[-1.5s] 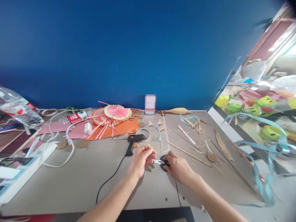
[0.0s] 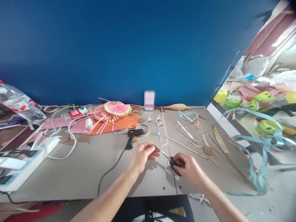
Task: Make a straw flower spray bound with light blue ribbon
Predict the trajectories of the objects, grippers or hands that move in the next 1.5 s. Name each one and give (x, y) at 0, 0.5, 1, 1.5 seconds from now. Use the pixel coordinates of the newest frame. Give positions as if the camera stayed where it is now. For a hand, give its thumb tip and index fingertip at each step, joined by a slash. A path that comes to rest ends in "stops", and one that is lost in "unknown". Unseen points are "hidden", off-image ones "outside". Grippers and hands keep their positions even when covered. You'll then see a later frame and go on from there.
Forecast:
black-handled scissors: (171, 160) (171, 161) (172, 162) (170, 150)
small pale straw husk piece: (154, 145) (156, 147) (156, 147) (160, 161)
left hand: (156, 146)/(157, 150) (158, 149)/(159, 153) (158, 150)/(158, 154) (161, 156)/(159, 159)
right hand: (175, 166)/(176, 165) (175, 168)/(177, 167) (174, 168)/(179, 168) (166, 157)/(170, 153)

